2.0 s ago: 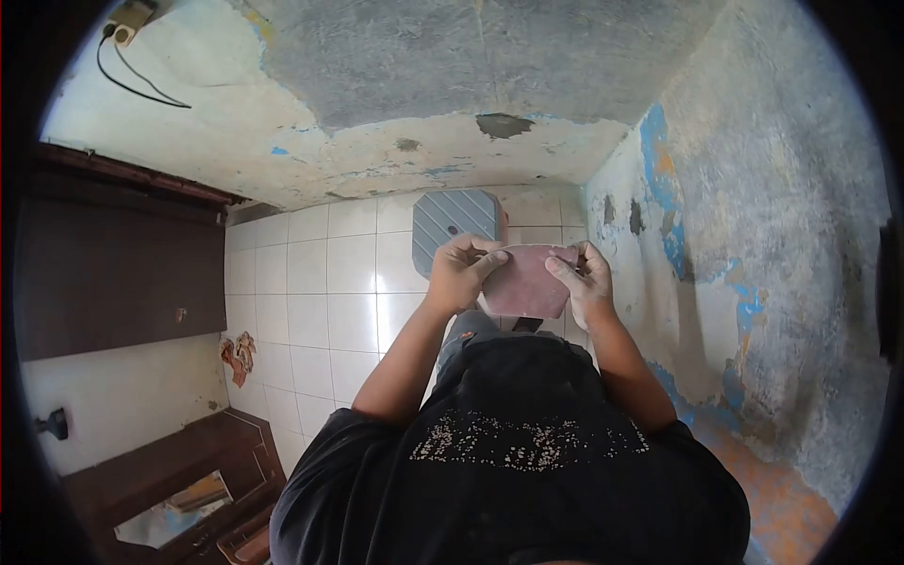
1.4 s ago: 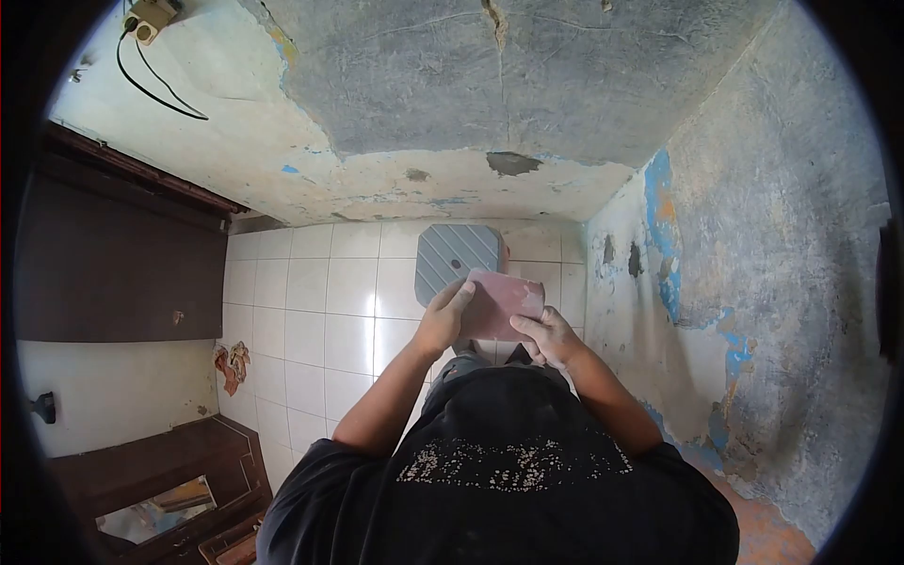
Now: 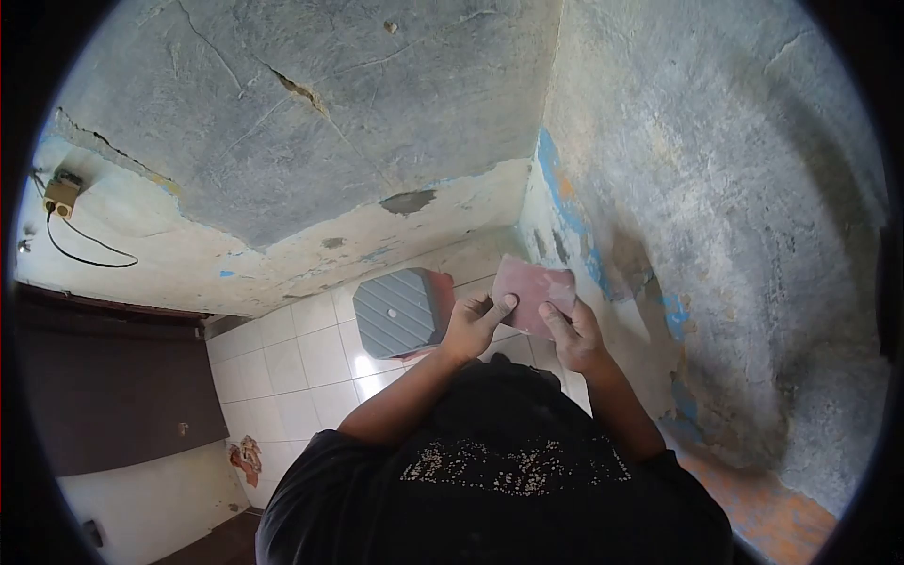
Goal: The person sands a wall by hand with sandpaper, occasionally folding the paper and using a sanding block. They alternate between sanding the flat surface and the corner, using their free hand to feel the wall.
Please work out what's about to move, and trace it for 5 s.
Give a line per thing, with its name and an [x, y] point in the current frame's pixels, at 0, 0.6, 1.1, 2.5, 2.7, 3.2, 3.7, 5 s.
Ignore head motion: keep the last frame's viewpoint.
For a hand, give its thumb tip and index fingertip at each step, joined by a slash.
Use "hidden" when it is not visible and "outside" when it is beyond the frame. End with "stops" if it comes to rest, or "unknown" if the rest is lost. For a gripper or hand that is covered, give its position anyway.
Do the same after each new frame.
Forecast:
sandpaper sheet: [533, 297] [571, 193] [554, 10] hidden outside hidden hidden hidden
left hand: [514, 297]/[518, 302] [551, 171]/[555, 159] [581, 14]/outside [623, 7]/outside [621, 5]/outside [621, 9]/outside [625, 15]/outside [755, 276]/[767, 175]
right hand: [543, 310]/[535, 289] [618, 150]/[577, 172] [537, 22]/outside unknown

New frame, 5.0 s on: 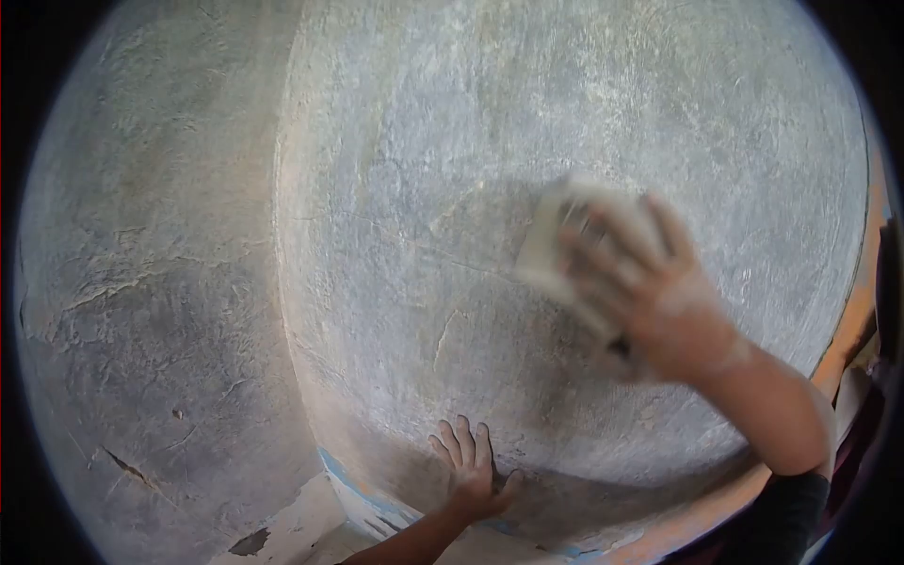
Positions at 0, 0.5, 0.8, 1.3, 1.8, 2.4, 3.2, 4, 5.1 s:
sandpaper sheet: [579, 247] [592, 247] [591, 223] [511, 310] [362, 221] [315, 176] [326, 283] [319, 171] [487, 265]
left hand: [516, 475]/[474, 424] [518, 461]/[470, 408] [491, 412]/[453, 353] [430, 347]/[422, 275] [337, 295]/[318, 243] [312, 300]/[300, 258] [308, 302]/[302, 270] [306, 304]/[301, 272] [421, 423]/[377, 373]
right hand: [598, 336]/[576, 280] [591, 364]/[574, 291] [582, 337]/[567, 263] [570, 358]/[512, 316] [406, 242]/[379, 195] [333, 227]/[310, 189] [357, 312]/[317, 277] [306, 244]/[311, 199] [494, 353]/[487, 303]

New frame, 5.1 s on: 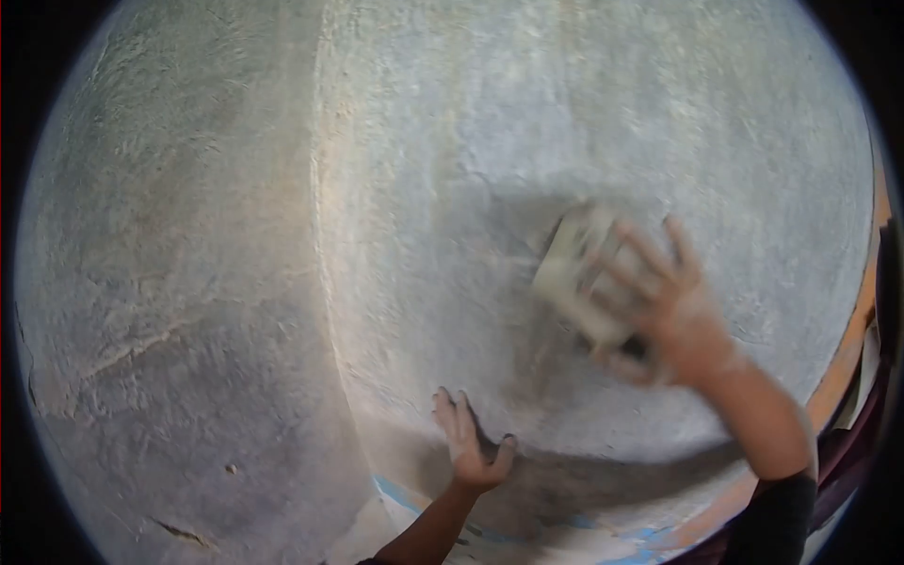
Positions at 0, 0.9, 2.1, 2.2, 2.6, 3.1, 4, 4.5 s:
sandpaper sheet: [590, 275] [660, 435] [652, 450] [627, 444] [656, 465] [619, 471] [618, 497] [621, 491]
left hand: [509, 437]/[461, 394] [619, 502]/[566, 451] [652, 476]/[663, 450] [658, 462]/[652, 435] [671, 477]/[666, 454] [662, 475]/[643, 459] [643, 492]/[616, 480] [651, 491]/[624, 481]
right hand: [606, 359]/[595, 313] [671, 466]/[673, 446] [714, 497]/[707, 486] [738, 496]/[721, 488] [765, 497]/[744, 498] [766, 514]/[747, 512] [757, 511]/[743, 509] [751, 515]/[740, 511]

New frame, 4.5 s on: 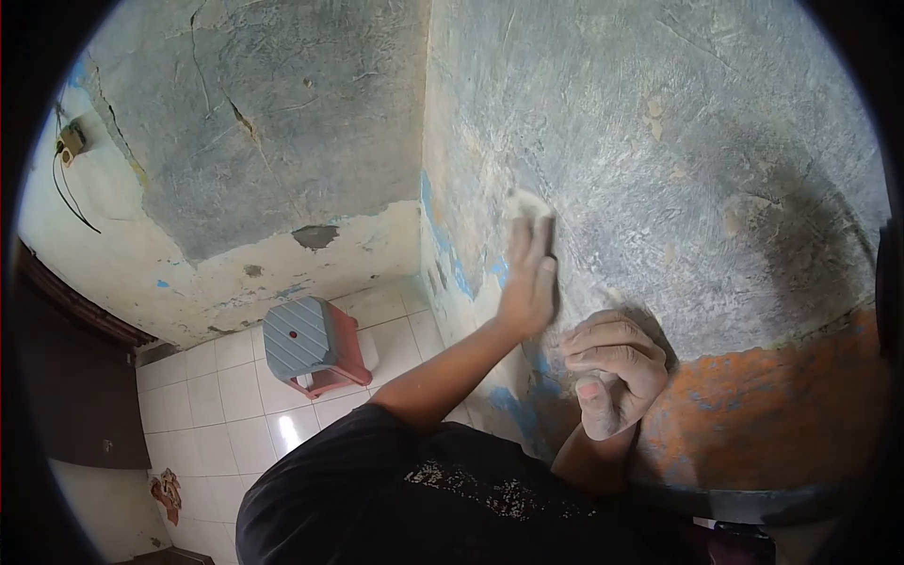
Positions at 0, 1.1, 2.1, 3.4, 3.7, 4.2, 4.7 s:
sandpaper sheet: [528, 220] [521, 153] [540, 166] [514, 109] [503, 106] [490, 101] [482, 99]
left hand: [558, 263]/[541, 219] [536, 197]/[538, 162] [525, 204]/[531, 171] [506, 145]/[506, 111] [489, 131]/[491, 100] [494, 136]/[493, 111] [520, 142]/[524, 111]
right hand: [576, 383]/[578, 358] [584, 345]/[569, 322] [502, 267]/[493, 267] [431, 128]/[437, 127] [415, 126]/[425, 128] [387, 149]/[403, 141] [438, 193]/[447, 166]

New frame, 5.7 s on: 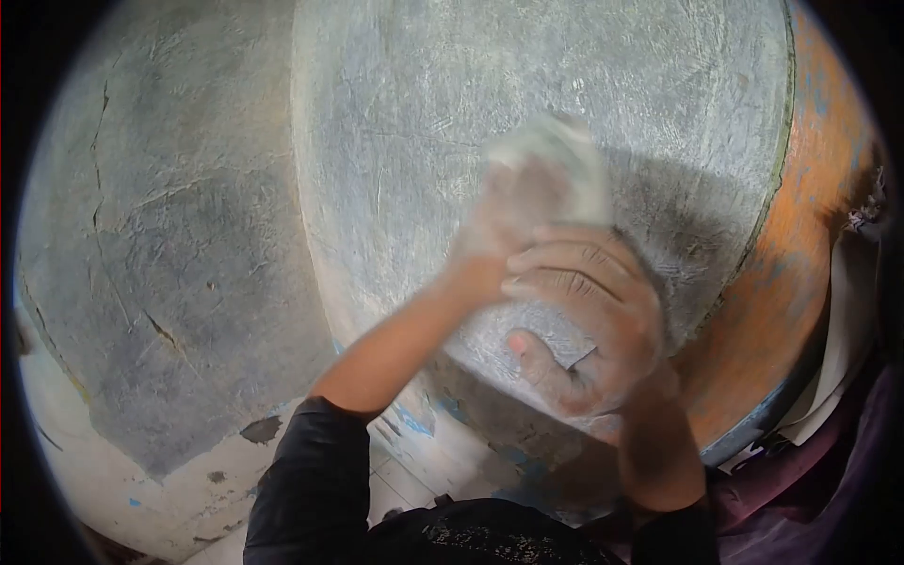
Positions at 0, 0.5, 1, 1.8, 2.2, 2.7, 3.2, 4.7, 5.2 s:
sandpaper sheet: [548, 172] [576, 198] [545, 189] [561, 97] [449, 216] [400, 75] [369, 166] [615, 111] [580, 240]
left hand: [555, 267]/[583, 229] [517, 257]/[547, 228] [500, 307]/[529, 265] [458, 288]/[446, 231] [442, 293]/[416, 237] [418, 295]/[382, 249] [405, 294]/[366, 259] [550, 342]/[477, 284] [549, 346]/[482, 294]
right hand: [527, 332]/[527, 292] [533, 275]/[507, 230] [540, 225]/[525, 166] [533, 195]/[531, 131] [464, 222]/[456, 158] [405, 141]/[392, 111] [380, 192]/[369, 171] [631, 218]/[586, 186] [626, 281]/[588, 272]

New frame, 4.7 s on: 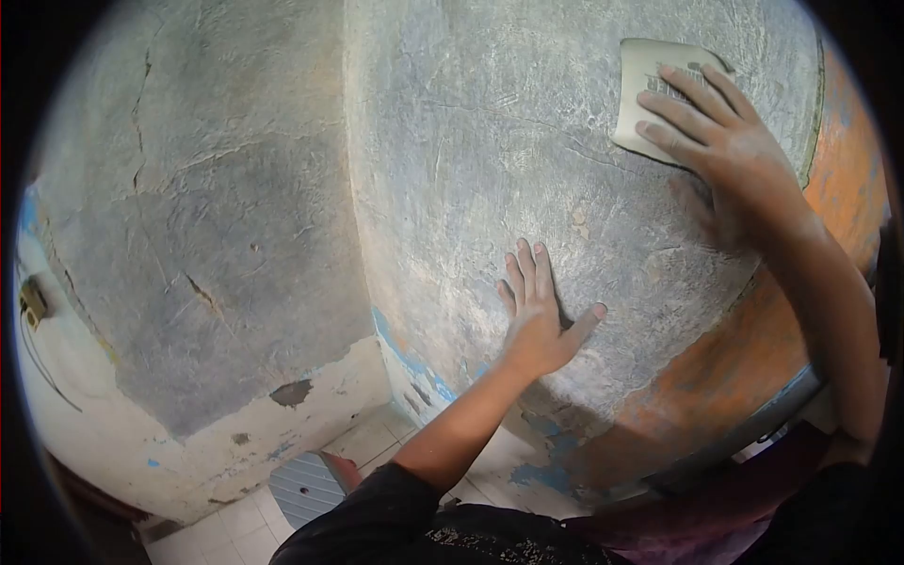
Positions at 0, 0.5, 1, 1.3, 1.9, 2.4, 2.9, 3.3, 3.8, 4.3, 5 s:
sandpaper sheet: [670, 102] [634, 213] [601, 155] [558, 142] [546, 163] [553, 220] [549, 259] [561, 183] [551, 166] [551, 218] [546, 261]
left hand: [597, 310]/[532, 251] [596, 315]/[536, 261] [588, 337]/[537, 275] [582, 344]/[535, 277] [566, 345]/[506, 278] [564, 342]/[506, 277] [567, 338]/[507, 276] [568, 336]/[509, 273] [564, 333]/[508, 275] [562, 334]/[509, 275] [553, 335]/[506, 275]
right hand: [679, 197]/[642, 165] [673, 254]/[639, 243] [629, 206]/[602, 181] [589, 199]/[567, 179] [562, 217]/[562, 209] [591, 264]/[562, 254] [576, 265]/[558, 233] [580, 241]/[561, 208] [576, 226]/[563, 204] [585, 271]/[576, 258] [577, 234]/[561, 230]

